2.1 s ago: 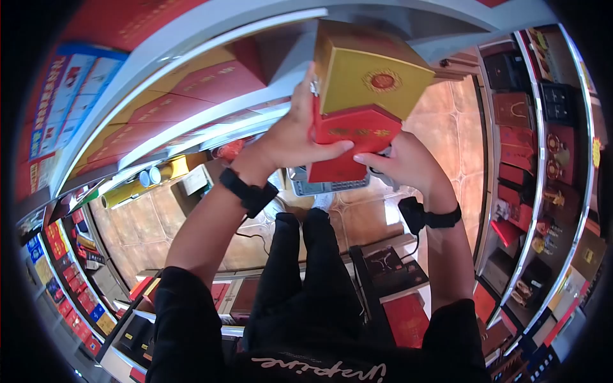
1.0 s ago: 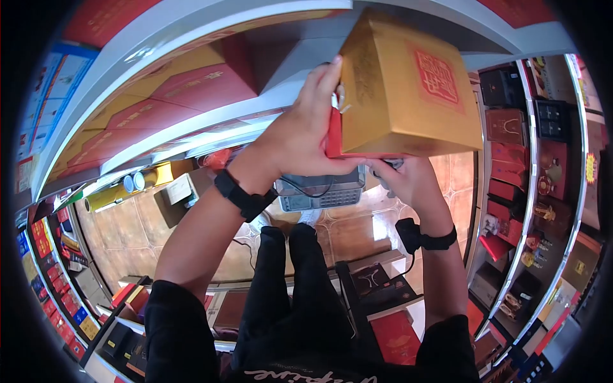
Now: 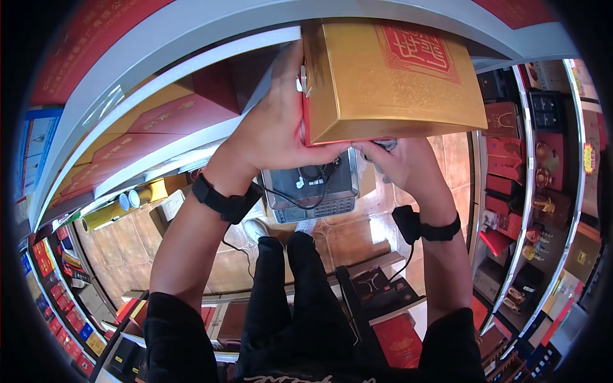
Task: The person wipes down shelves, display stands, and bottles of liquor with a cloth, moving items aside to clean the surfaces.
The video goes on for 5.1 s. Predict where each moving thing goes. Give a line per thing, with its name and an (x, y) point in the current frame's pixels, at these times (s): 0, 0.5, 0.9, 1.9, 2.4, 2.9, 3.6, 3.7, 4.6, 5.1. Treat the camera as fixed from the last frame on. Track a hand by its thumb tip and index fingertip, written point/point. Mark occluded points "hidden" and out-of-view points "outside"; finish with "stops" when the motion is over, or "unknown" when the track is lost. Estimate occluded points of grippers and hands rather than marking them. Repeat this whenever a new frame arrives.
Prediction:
red and gold liquor box: (385, 84) (364, 70) (328, 72) (265, 74) (261, 93) stops
grey cleaning cloth: (383, 153) (367, 116) (353, 97) (301, 103) (316, 129) (296, 371) outside outside hidden hidden
left hand: (336, 140)/(332, 94) (322, 107)/(309, 77) (295, 112)/(275, 84) (267, 177)/(256, 142) (297, 241)/(292, 211) (292, 373)/(297, 354) unknown
right hand: (359, 147)/(360, 131) (345, 106)/(350, 91) (326, 90)/(342, 75) (270, 98)/(291, 68) (301, 108)/(319, 89) outside/(297, 367) outside unknown

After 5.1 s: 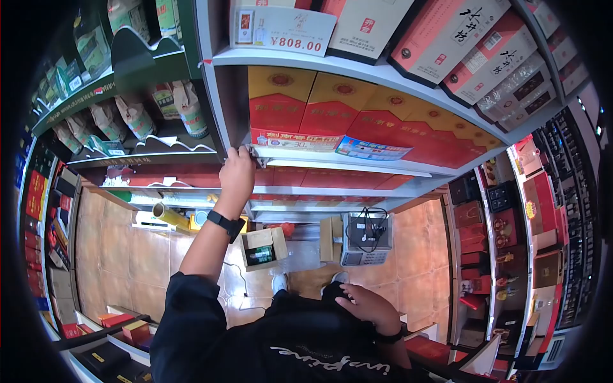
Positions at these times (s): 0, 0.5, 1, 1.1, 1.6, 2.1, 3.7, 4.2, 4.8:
grey cleaning cloth: (252, 155) (253, 197) (332, 264) (349, 270) (394, 260) (439, 254) hidden hidden (527, 184)
left hand: (248, 161)/(243, 154) (259, 200)/(251, 191) (325, 270)/(323, 259) (344, 278)/(347, 269) (374, 269)/(378, 264) (435, 263)/(433, 257) unknown
right hand: (338, 300)/(342, 288) (345, 295)/(349, 280) (346, 286)/(352, 263) (349, 286)/(357, 258) (413, 271)/(415, 253) (439, 249)/(439, 234) unknown

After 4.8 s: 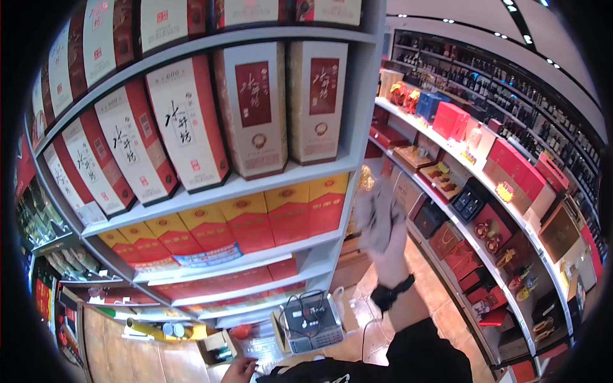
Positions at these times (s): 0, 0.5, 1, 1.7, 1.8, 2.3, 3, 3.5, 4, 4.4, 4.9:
grey cleaning cloth: (377, 213) (279, 343) (244, 366) (183, 361) (173, 356) (154, 334) (86, 241) (114, 233) (164, 219) (219, 317) (192, 353)
left hand: (255, 364)/(256, 361) (259, 347)/(286, 344) (239, 356)/(249, 353) (180, 357)/(194, 354) (173, 356)/(187, 351) (148, 329)/(156, 328) (89, 244)/(82, 237) (115, 239)/(108, 229) (165, 228)/(157, 217) (216, 319)/(218, 313) (190, 360)/(196, 352)
right hand: (394, 200)/(379, 187) (275, 337)/(268, 329) (241, 381)/(228, 352) (174, 366)/(174, 353) (168, 366)/(165, 350) (191, 357)/(195, 341) (299, 382)/outside (300, 370)/(306, 371) (317, 380)/(318, 382) (307, 359)/(310, 354) (201, 364)/(197, 344)

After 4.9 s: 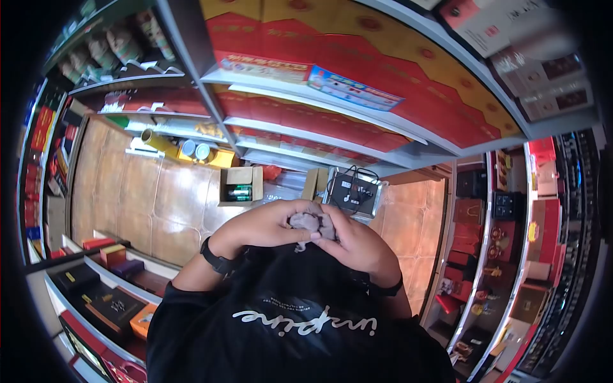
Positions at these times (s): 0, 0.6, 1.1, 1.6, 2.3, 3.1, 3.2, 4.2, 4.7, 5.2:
grey cleaning cloth: (310, 224) (262, 222) (263, 222) (260, 199) (258, 183) (174, 177) (168, 179) (152, 194) (152, 174) (201, 100)
left hand: (314, 238)/(319, 223) (247, 245)/(263, 226) (220, 242)/(233, 243) (244, 218)/(260, 192) (255, 200)/(264, 192) (167, 192)/(172, 191) (159, 192)/(164, 190) (138, 199)/(150, 189) (146, 187)/(155, 171) (197, 100)/(200, 94)
right hand: (319, 243)/(320, 209) (270, 219)/(271, 195) (292, 212)/(293, 199) (292, 218)/(285, 204) (284, 214)/(274, 202) (160, 181)/(175, 166) (158, 184)/(172, 173) (158, 197)/(166, 194) (168, 195)/(170, 190) (250, 276)/(247, 284)

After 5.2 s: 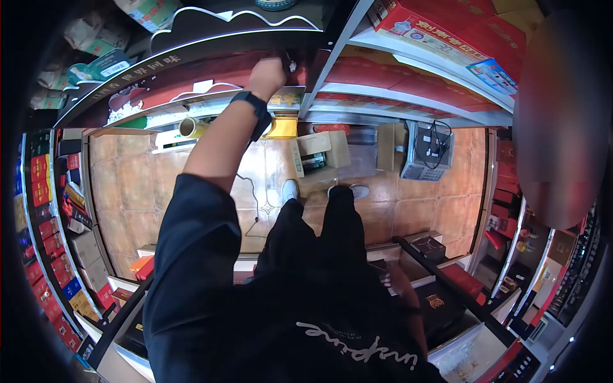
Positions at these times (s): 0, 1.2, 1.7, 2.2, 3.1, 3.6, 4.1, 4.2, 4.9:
grey cleaning cloth: (289, 66) (301, 61) (303, 57) (300, 86) (297, 275) (345, 298) (329, 307) (313, 303) (188, 234)
left hand: (285, 67)/(283, 58) (301, 59)/(303, 53) (303, 48)/(307, 47) (304, 89)/(308, 83) (289, 282)/(300, 260) (335, 308)/(342, 288) (311, 312)/(321, 299) (285, 307)/(297, 294) (134, 259)/(137, 254)
right hand: (392, 261)/(382, 268) (398, 266)/(393, 270) (398, 264)/(395, 268) (397, 260)/(393, 263) (312, 297)/(315, 249) (356, 305)/(360, 277) (347, 309)/(347, 285) (329, 307)/(328, 282) (198, 245)/(193, 232)

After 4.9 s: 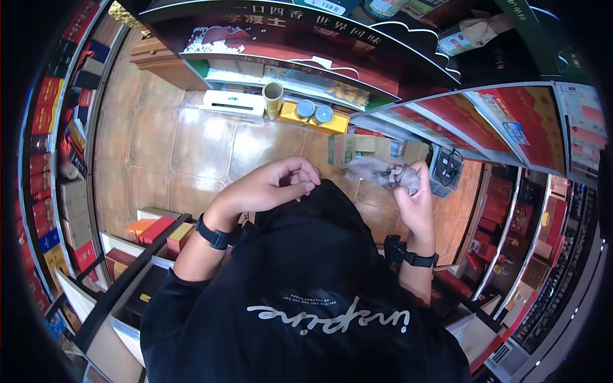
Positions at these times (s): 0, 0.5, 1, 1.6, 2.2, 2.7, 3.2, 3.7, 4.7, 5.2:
grey cleaning cloth: (386, 174) (407, 142) (392, 90) hidden hidden hidden hidden (380, 81) hidden hidden
left hand: (310, 189)/(316, 184) (262, 140)/(268, 140) (254, 80)/(259, 81) (248, 77)/(253, 78) (220, 94)/(225, 93) (240, 73)/(246, 74) (249, 80)/(254, 80) (256, 74)/(262, 75) (262, 85)/(267, 86) (249, 93)/(255, 94)
right hand: (394, 184)/(404, 171) (422, 135)/(415, 125) (401, 82)/(393, 78) (374, 64)/(376, 62) (359, 67)/(360, 63) (360, 64)/(361, 59) (351, 67)/(351, 61) (375, 78)/(376, 73) (341, 68)/(342, 63) (369, 70)/(373, 65)

